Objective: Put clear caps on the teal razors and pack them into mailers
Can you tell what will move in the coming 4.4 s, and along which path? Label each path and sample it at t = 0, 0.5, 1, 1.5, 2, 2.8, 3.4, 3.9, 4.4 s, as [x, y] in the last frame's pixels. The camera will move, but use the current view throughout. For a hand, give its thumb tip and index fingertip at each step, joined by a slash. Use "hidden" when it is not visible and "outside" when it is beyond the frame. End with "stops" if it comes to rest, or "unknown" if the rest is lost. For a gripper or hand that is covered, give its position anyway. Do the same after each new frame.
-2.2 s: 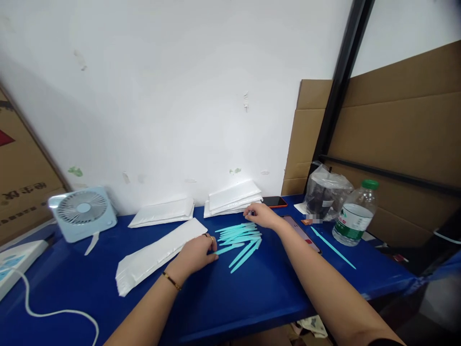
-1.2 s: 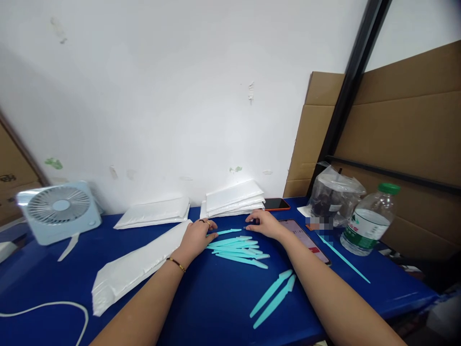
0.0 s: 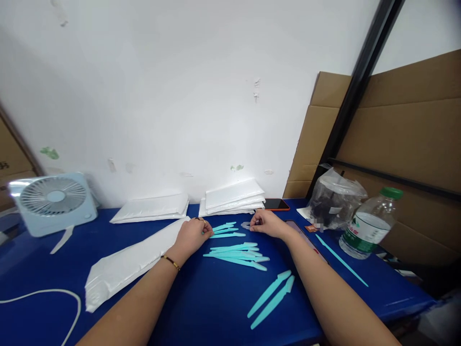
teal razor: [243, 258] [243, 258] [243, 258] [243, 258] [243, 258] [243, 258] [243, 258] [243, 258] [235, 245]
teal razor: hidden hidden hidden [235, 253] [235, 253] [236, 253] [236, 251] [227, 235] [229, 235]
left hand: [214, 233]/[212, 234] [221, 238]/[219, 239] [215, 235]/[212, 232] [217, 238]/[215, 240] [222, 245]/[218, 247] [223, 257]/[217, 253] [223, 244]/[218, 240] [218, 241]/[213, 240] [218, 246]/[216, 247]
right hand: [251, 230]/[253, 229] [242, 236]/[243, 235] [252, 235]/[252, 232] [252, 238]/[253, 235] [249, 247]/[250, 246] [249, 254]/[249, 248] [253, 245]/[254, 241] [255, 243]/[256, 237] [255, 246]/[256, 244]

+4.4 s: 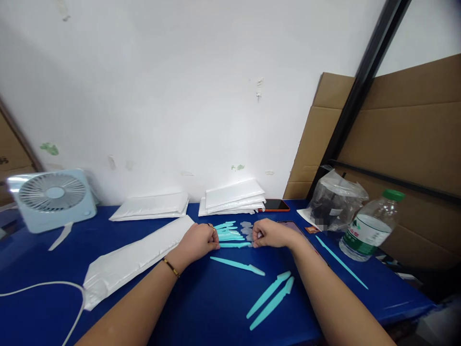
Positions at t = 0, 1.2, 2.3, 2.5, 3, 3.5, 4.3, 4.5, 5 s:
teal razor: [267, 293] [263, 298] [229, 240] hidden hidden hidden hidden hidden hidden
teal razor: [272, 305] [270, 308] [230, 259] [233, 259] [227, 226] [223, 218] [223, 224] [224, 229] [228, 238]
clear razor cap: hidden hidden hidden hidden [252, 225] [248, 216] [243, 219] [236, 227] [253, 241]
left hand: [217, 246]/[216, 246] [223, 245]/[218, 245] [218, 244]/[215, 246] [222, 256]/[220, 248] [216, 235]/[213, 238] [218, 222]/[220, 230] [219, 227]/[218, 229] [222, 231]/[220, 233] [224, 247]/[225, 249]
right hand: [255, 246]/[256, 244] [287, 304]/[268, 277] [250, 243]/[253, 244] [252, 243]/[253, 239] [252, 228]/[254, 227] [252, 215]/[249, 215] [246, 217]/[245, 219] [239, 225]/[239, 227] [256, 239]/[254, 239]

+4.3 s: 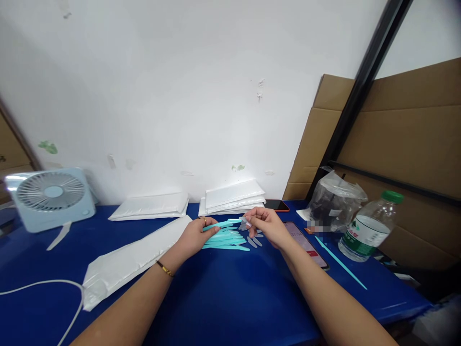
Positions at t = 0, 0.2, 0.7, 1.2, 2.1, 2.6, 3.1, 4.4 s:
teal razor: [223, 224] [225, 229] [228, 238] hidden hidden hidden hidden hidden
teal razor: [230, 247] [230, 247] [230, 247] [236, 255] [238, 256] [238, 257] [237, 258] [241, 262]
teal razor: hidden hidden hidden [238, 250] [239, 251] [239, 252] [239, 253] [247, 256]
clear razor cap: hidden hidden hidden hidden [250, 250] [251, 250] [248, 254] [258, 255]
clear razor cap: [244, 219] [237, 227] [253, 241] hidden hidden hidden hidden hidden
left hand: [220, 227]/[218, 229] [222, 231]/[220, 233] [224, 247]/[226, 249] [228, 257]/[229, 255] [229, 268]/[228, 262] [229, 268]/[229, 262] [229, 270]/[229, 264] [239, 276]/[243, 262]
right hand: [247, 217]/[246, 219] [240, 225]/[240, 227] [256, 239]/[254, 240] [256, 243]/[256, 240] [264, 254]/[260, 254] [258, 257]/[256, 254] [253, 260]/[253, 256] [264, 244]/[263, 242]

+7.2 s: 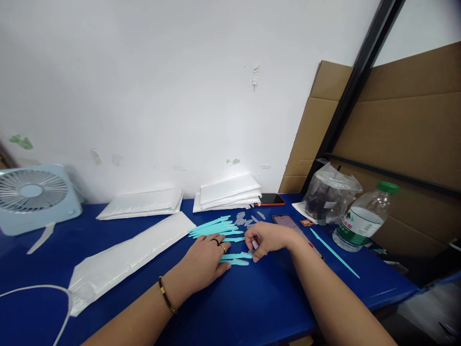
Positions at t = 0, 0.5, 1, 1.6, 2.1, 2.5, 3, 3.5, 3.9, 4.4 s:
right hand: [257, 262]/[254, 251] [253, 245]/[251, 245] [253, 240]/[249, 236] [252, 239]/[248, 236] [251, 240]/[248, 236] stops

